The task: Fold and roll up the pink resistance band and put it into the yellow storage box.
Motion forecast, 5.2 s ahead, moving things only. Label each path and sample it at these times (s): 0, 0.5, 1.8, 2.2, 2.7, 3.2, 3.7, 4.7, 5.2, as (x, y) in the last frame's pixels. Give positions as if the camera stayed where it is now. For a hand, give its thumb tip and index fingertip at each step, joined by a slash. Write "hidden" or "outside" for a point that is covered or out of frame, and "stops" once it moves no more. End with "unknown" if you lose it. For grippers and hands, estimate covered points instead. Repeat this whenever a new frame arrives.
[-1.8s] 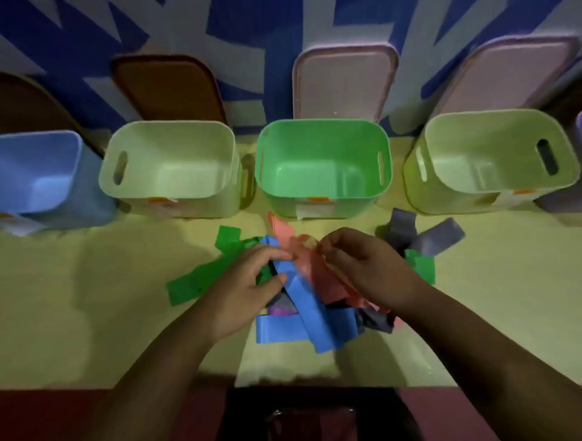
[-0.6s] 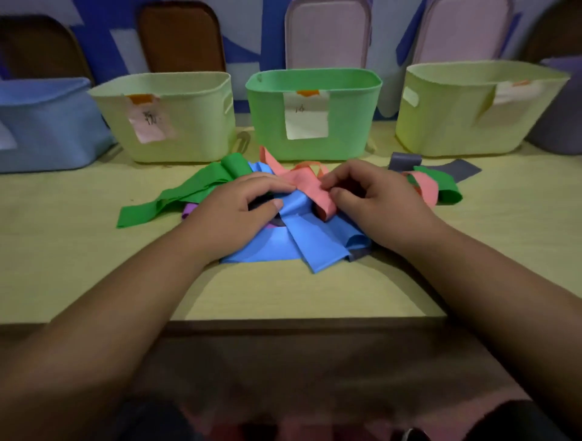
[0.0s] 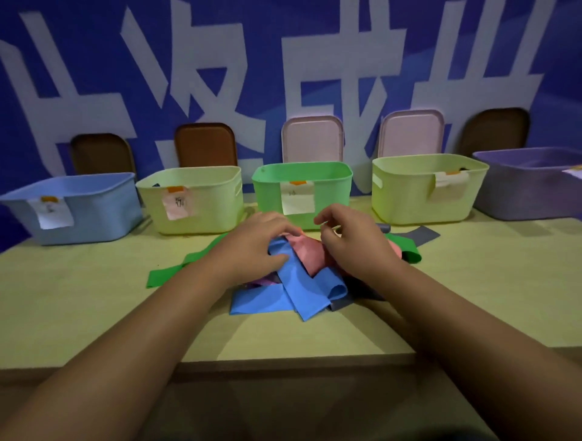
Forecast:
pink resistance band: (309, 252) (308, 236) (308, 220) (298, 212) (305, 216) (307, 215) (306, 197) (281, 229) (294, 231)
left hand: (283, 255)/(298, 236) (285, 221)/(289, 221) (294, 218)/(299, 210) (284, 201)/(287, 202) (292, 204)/(298, 202) (290, 204)/(297, 199) (290, 168)/(296, 171) (261, 140)/(271, 139) (264, 162)/(263, 144)
right hand: (325, 226)/(316, 222) (316, 207)/(308, 214) (315, 206)/(313, 201) (310, 204)/(308, 196) (313, 200)/(309, 202) (316, 197)/(313, 200) (316, 161)/(309, 162) (326, 137)/(322, 146) (306, 164)/(297, 171)

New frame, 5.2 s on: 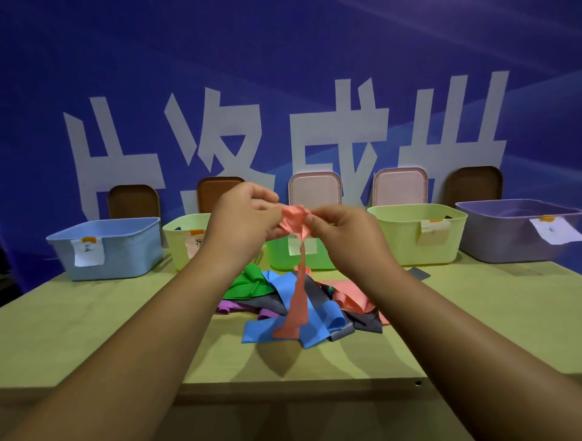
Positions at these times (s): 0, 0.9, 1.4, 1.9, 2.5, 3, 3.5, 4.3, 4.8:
pink resistance band: (299, 268) (304, 316) (317, 305) (363, 273) (390, 258) (380, 278) (360, 276) (438, 330) (381, 310)
pink resistance band: (355, 296) (355, 296) (355, 296) (355, 296) (355, 296) (355, 296) (355, 296) (385, 298) (351, 273)
left hand: (276, 214)/(276, 201) (292, 248)/(287, 230) (319, 240)/(321, 236) (357, 173)/(363, 179) (372, 176)/(375, 174) (371, 169)/(373, 168) (344, 207)/(343, 203) (380, 295)/(395, 295) (340, 261)/(356, 244)
right hand: (309, 215)/(302, 221) (340, 242)/(333, 248) (360, 233)/(355, 247) (389, 190)/(373, 196) (397, 172)/(399, 184) (402, 171)/(396, 174) (366, 205)/(363, 207) (418, 269)/(412, 273) (375, 256)/(365, 260)

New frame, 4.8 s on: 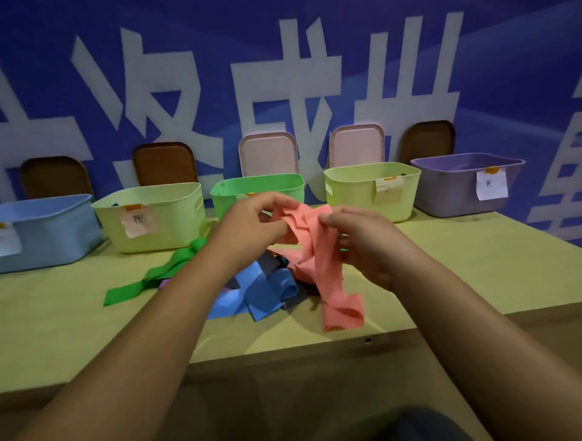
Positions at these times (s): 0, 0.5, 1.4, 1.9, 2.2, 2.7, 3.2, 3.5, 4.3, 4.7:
pink resistance band: (331, 273) (300, 271) (303, 273) (300, 272) (301, 273) (302, 270) (306, 265) (299, 242) (293, 227) (308, 227)
pink resistance band: (300, 238) (233, 214) (242, 241) (240, 244) (244, 247) (238, 233) (236, 228) (213, 195) (124, 160) (239, 160)
left hand: (286, 225)/(301, 205) (218, 199)/(236, 189) (239, 212)/(245, 212) (234, 210)/(237, 213) (247, 216)/(249, 217) (219, 206)/(227, 203) (218, 196)/(215, 189) (206, 155)/(206, 148) (204, 150)/(190, 170) (246, 152)/(238, 97)
right hand: (323, 218)/(314, 222) (266, 202)/(263, 210) (271, 205)/(266, 212) (261, 212)/(252, 212) (257, 215)/(252, 217) (271, 207)/(269, 211) (280, 195)/(279, 203) (278, 169)/(280, 178) (283, 81)/(282, 93) (270, 86)/(269, 97)

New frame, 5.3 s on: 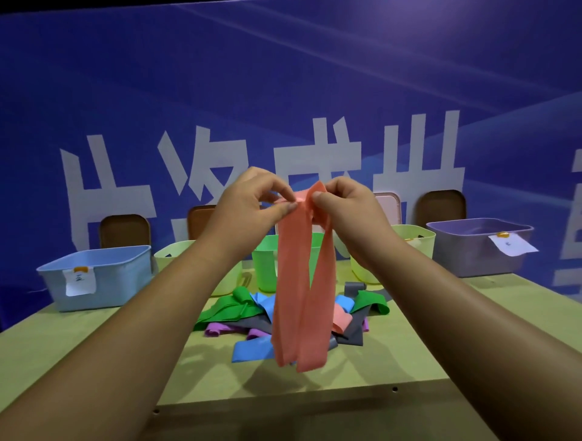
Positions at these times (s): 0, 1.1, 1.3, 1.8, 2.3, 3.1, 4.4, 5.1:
pink resistance band: (319, 286) (303, 279) (303, 278) (305, 286) (299, 287) (300, 293) (295, 278) (296, 275)
pink resistance band: (292, 277) (284, 265) (284, 288) (282, 285) (283, 293) (283, 293) (282, 281) (287, 278)
left hand: (294, 202)/(292, 199) (287, 185)/(284, 181) (293, 192)/(288, 187) (289, 193)/(285, 189) (291, 199)/(286, 196) (288, 205)/(289, 202) (282, 194)/(287, 184) (273, 190)/(275, 182)
right hand: (318, 196)/(314, 202) (306, 201)/(303, 201) (302, 207)/(299, 207) (299, 207)/(298, 210) (292, 212)/(294, 218) (293, 215)/(290, 224) (296, 206)/(295, 225) (289, 235)/(276, 248)

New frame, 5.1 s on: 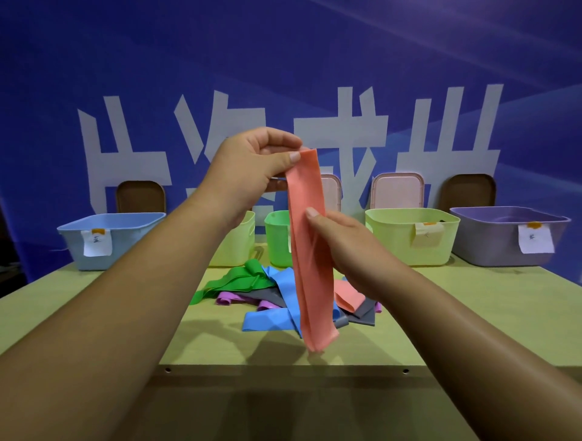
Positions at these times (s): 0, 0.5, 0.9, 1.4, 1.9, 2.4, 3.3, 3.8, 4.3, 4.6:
pink resistance band: (313, 248) (308, 245) (301, 239) (298, 234) (296, 238) (300, 243) (347, 267) (381, 293) (378, 305) (374, 302)
pink resistance band: (303, 251) (299, 247) (293, 241) (291, 236) (290, 240) (293, 245) (341, 269) (378, 295) (375, 306) (372, 303)
pink resistance band: (348, 295) (348, 295) (348, 295) (348, 295) (348, 295) (348, 295) (348, 295) (348, 295) (356, 271) (346, 270)
left hand: (294, 157)/(297, 148) (291, 158)/(294, 148) (286, 157)/(290, 149) (278, 158)/(281, 148) (278, 155)/(281, 144) (287, 156)/(290, 146) (322, 173)/(326, 164) (344, 281)/(348, 272) (340, 289)/(349, 275) (341, 268)/(344, 262)
right hand: (308, 206)/(293, 219) (315, 235)/(319, 242) (312, 248)/(318, 251) (308, 252)/(315, 257) (306, 251)/(312, 256) (308, 254)/(303, 243) (329, 206)/(326, 208) (373, 245)/(368, 242) (365, 253)/(363, 255) (361, 255)/(356, 258)

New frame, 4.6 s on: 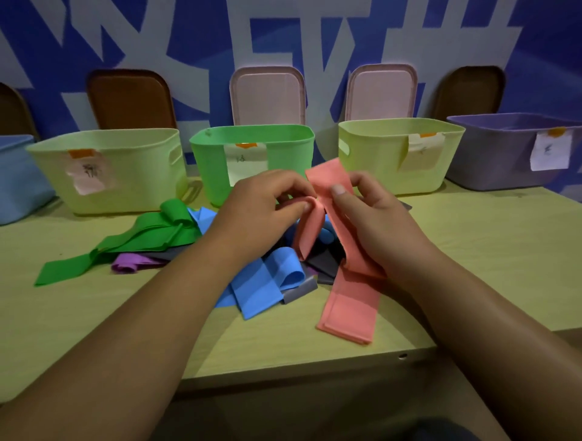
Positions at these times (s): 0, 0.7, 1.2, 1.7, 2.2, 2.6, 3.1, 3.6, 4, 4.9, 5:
pink resistance band: (356, 255) (357, 256) (317, 250) (361, 258) (370, 243) (391, 246) (354, 250) (337, 235) (392, 193) (329, 144) (375, 184)
pink resistance band: (352, 256) (353, 257) (313, 252) (357, 260) (365, 245) (384, 249) (346, 254) (327, 238) (379, 198) (298, 153) (324, 189)
pink resistance band: (307, 225) (292, 208) (285, 190) (299, 195) (296, 115) hidden hidden hidden hidden hidden hidden
left hand: (304, 205)/(310, 196) (285, 180)/(279, 179) (291, 191)/(291, 188) (282, 176)/(303, 160) (279, 129)/(301, 116) (237, 5)/outside (176, 42)/(212, 30) (228, 93)/(209, 17) outside outside outside
right hand: (336, 183)/(328, 189) (338, 185)/(328, 193) (348, 183)/(329, 184) (347, 184)/(331, 188) (339, 149)/(322, 155) (328, 90)/(308, 113) (299, 111)/(274, 120) (306, 48)/(282, 78) outside outside outside

